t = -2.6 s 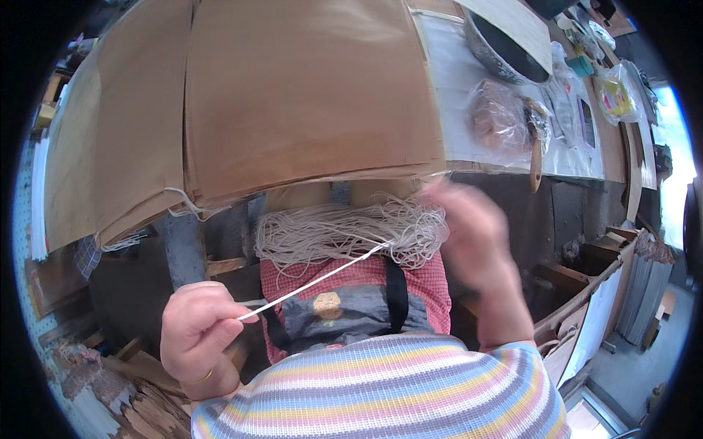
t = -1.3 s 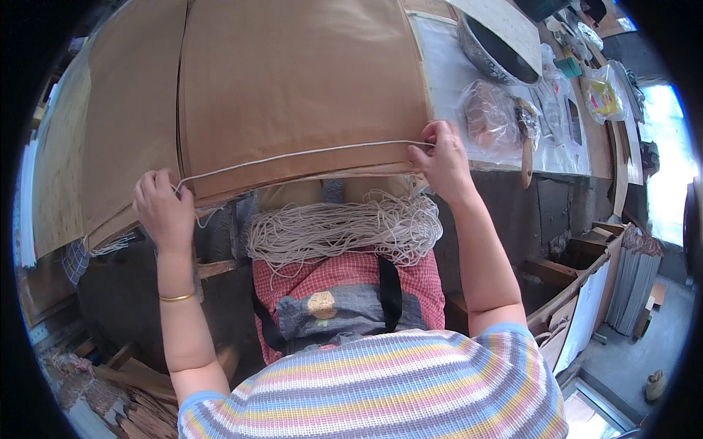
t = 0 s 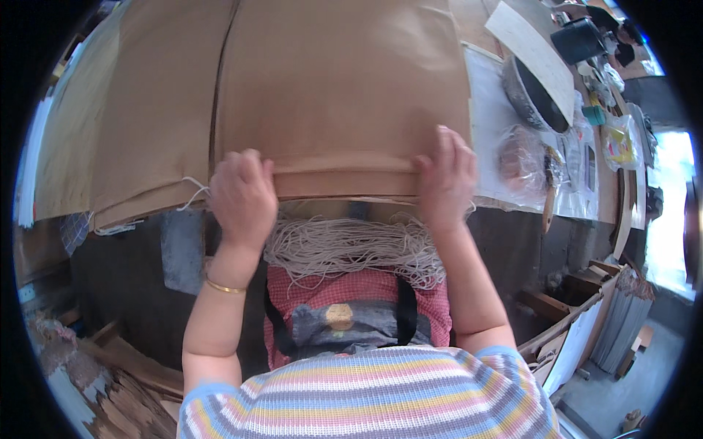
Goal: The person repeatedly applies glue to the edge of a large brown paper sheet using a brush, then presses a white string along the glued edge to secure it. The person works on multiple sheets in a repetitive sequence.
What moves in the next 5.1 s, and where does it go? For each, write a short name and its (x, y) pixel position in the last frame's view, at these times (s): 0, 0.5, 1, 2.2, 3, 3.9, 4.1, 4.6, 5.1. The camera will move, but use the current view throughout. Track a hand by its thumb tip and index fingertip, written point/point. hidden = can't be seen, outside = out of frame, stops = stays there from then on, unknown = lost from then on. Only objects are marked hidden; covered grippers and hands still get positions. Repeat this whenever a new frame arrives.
wooden-handled glue brush: (551, 189) (551, 189) (551, 189) (554, 186) (589, 204) (581, 111) (585, 113) (597, 128) (346, 200)
large brown paper sheet: (341, 88) (360, 73) (342, 28) (167, 65) stops
left hand: (273, 167)/(262, 152) (283, 191)/(240, 145) (261, 194)/(260, 207) (275, 215)/(268, 186) (261, 149)/(229, 119) (323, 276)/(321, 266) (308, 272)/(310, 268) (314, 280)/(313, 278) (268, 278)/(269, 280)
right hand: (424, 158)/(441, 128) (444, 171)/(468, 155) (473, 179)/(471, 161) (559, 217)/(553, 187) (591, 202)/(590, 201) (572, 103)/(567, 109) (576, 102)/(572, 106) (596, 115)/(596, 124) (361, 207)/(366, 193)

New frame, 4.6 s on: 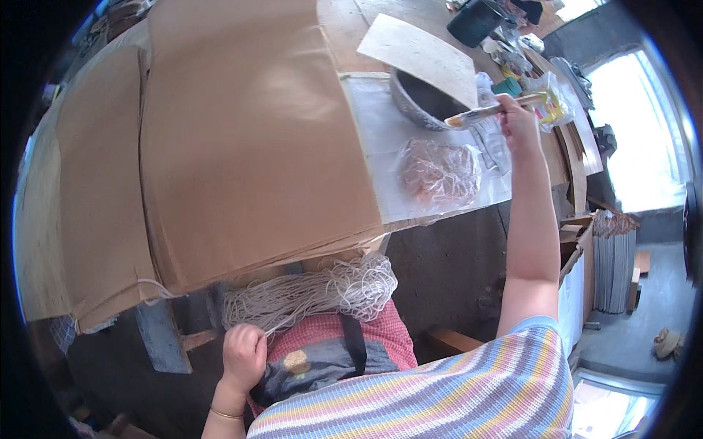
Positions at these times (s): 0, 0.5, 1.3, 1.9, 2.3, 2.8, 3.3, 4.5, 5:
wooden-handled glue brush: (494, 110) (253, 270) (301, 220) (450, 168) (455, 194) stops
large brown paper sheet: (250, 132) (250, 132) (250, 132) (250, 132) (250, 132) (250, 132) (250, 132) (254, 160) (243, 129)
length of white string: hidden (269, 330) (265, 310) (262, 294) (291, 346) (279, 254) (274, 233) hidden hidden
left hand: (266, 338)/(264, 336) (227, 344)/(228, 346) (226, 299)/(223, 299) (213, 305)/(211, 308) (227, 395)/(228, 388) (155, 288)/(156, 283) (175, 264)/(170, 255) (274, 275)/(233, 226) (229, 266)/(183, 234)
right hand: (497, 95)/(499, 104) (264, 274)/(264, 263) (307, 208)/(313, 211) (459, 179)/(459, 164) (364, 309)/(349, 295) (404, 223)/(401, 219) (367, 218)/(375, 210) (285, 254)/(288, 201) (359, 202)/(365, 178)

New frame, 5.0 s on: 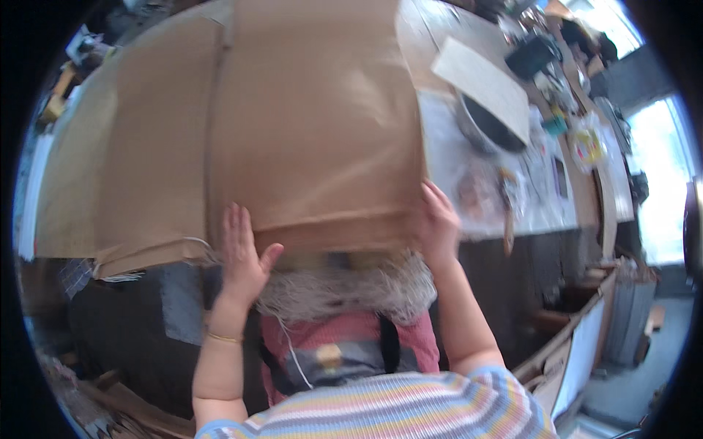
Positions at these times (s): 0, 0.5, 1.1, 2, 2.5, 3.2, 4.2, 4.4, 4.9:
wooden-handled glue brush: (510, 209) (510, 209) (510, 209) (507, 213) (470, 240) (316, 211) (509, 207) stops
large brown paper sheet: (319, 121) (265, 108) (156, 143) stops
left hand: (280, 248)/(239, 207) (187, 264)/(192, 265) (100, 263)/(106, 270) (291, 257)/(289, 203) (307, 315)/(309, 313) (267, 272)/(266, 272) (300, 297)/(298, 284) (305, 303)/(303, 292) (397, 360)/(410, 339)
right hand: (417, 209)/(426, 187) (382, 212)/(375, 198) (223, 220)/(222, 217) (516, 232)/(509, 205) (481, 224)/(487, 228) (311, 201)/(324, 209) (515, 228)/(508, 211) (407, 294)/(405, 288) (412, 379)/(414, 370)

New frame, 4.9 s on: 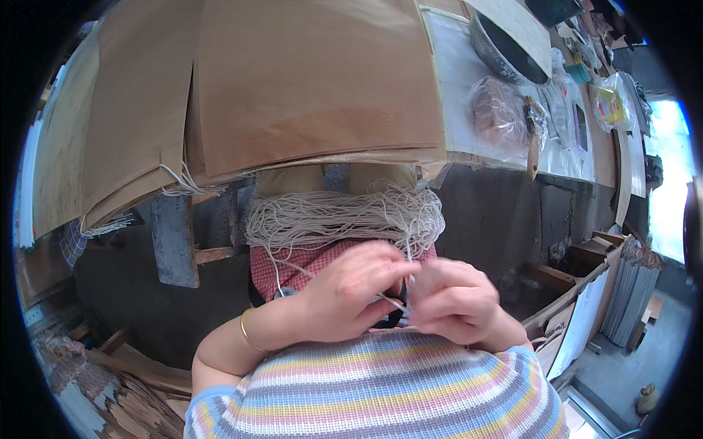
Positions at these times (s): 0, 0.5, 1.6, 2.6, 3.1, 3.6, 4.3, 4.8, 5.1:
large brown paper sheet: (319, 71) (319, 71) (319, 71) (308, 44) (315, 36) (314, 19) (134, 85) (142, 73) (142, 73)
length of white string: (409, 263) (308, 271) (333, 130) hidden hidden hidden hidden hidden hidden
left hand: (395, 300)/(413, 273) (196, 331)/(191, 314) (224, 151)/(220, 145) (243, 144)/(229, 134) (264, 173)/(216, 130) (240, 169)/(239, 175) (87, 209)/(93, 215) (170, 192)/(158, 175) (261, 181)/(257, 134)
right hand: (413, 325)/(416, 314) (383, 316)/(382, 314) (425, 133)/(432, 132) (409, 109)/(413, 84) (415, 128)/(446, 105) (465, 131)/(458, 115) (205, 148)/(206, 132) (430, 175)/(412, 154) (535, 170)/(532, 143)

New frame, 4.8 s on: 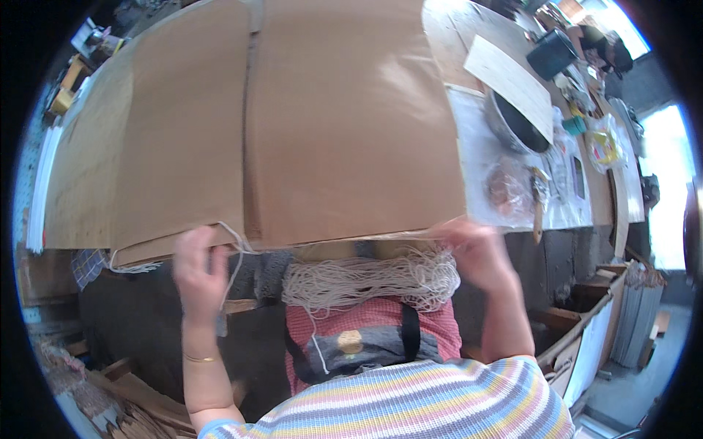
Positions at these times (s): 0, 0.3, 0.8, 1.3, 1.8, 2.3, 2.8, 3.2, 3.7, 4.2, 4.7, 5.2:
wooden-handled glue brush: (539, 204) (543, 209) (547, 139) (558, 137) (366, 232) (349, 222) (457, 203) (541, 204) stops
length of white string: hidden hidden hidden hidden (331, 288) (336, 281) (340, 274) (343, 269) (359, 346) (364, 209) (382, 214) hidden
left hand: (222, 249)/(211, 231) (309, 247)/(309, 205) (288, 275)/(273, 251) (325, 302)/(327, 298) (283, 290)/(285, 289) (303, 272)/(300, 273) (294, 269)/(290, 278) (292, 275)/(292, 279) (225, 357)/(230, 351) (263, 220)/(260, 220) (287, 243)/(301, 221) (292, 215)/(281, 216)
right hand: (458, 247)/(445, 231) (542, 231)/(539, 209) (548, 128)/(548, 136) (574, 120)/(569, 133) (364, 241)/(357, 224) (351, 227)/(350, 221) (455, 193)/(461, 193) (544, 213)/(543, 199) (444, 325)/(437, 319) (451, 206)/(451, 201) (453, 213)/(460, 207) (433, 199)/(440, 197)

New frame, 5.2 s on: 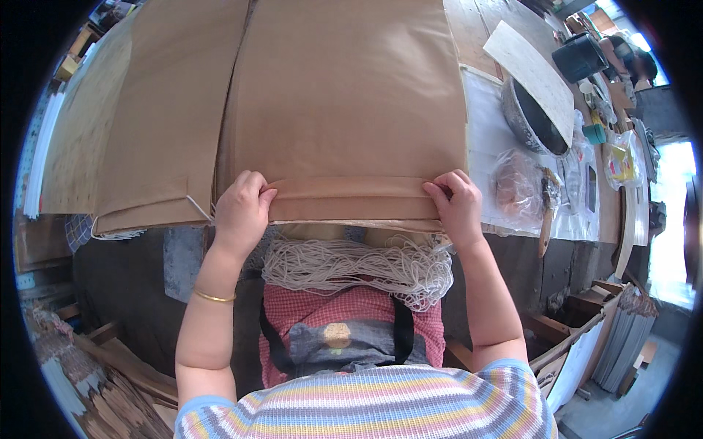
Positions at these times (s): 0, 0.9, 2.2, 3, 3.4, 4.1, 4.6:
wooden-handled glue brush: (548, 211) (548, 211) (548, 211) (575, 145) (574, 139) (338, 195) (318, 178)
large brown paper sheet: (349, 99) (356, 73) (173, 80) stops
large brown paper sheet: hidden hidden (360, 65) (360, 65) (360, 65) (353, 92) (360, 103)
left hand: (271, 188)/(260, 189) (281, 213)/(252, 174) (110, 199)/(101, 195) (272, 228)/(262, 201) (307, 279)/(311, 273) (258, 243)/(260, 237) (266, 235)/(267, 231)
right hand: (430, 185)/(437, 184) (459, 194)/(467, 176) (318, 270)/(298, 232) (573, 137)/(571, 145) (575, 122)/(571, 138) (339, 205)/(333, 184) (325, 184)/(327, 174)

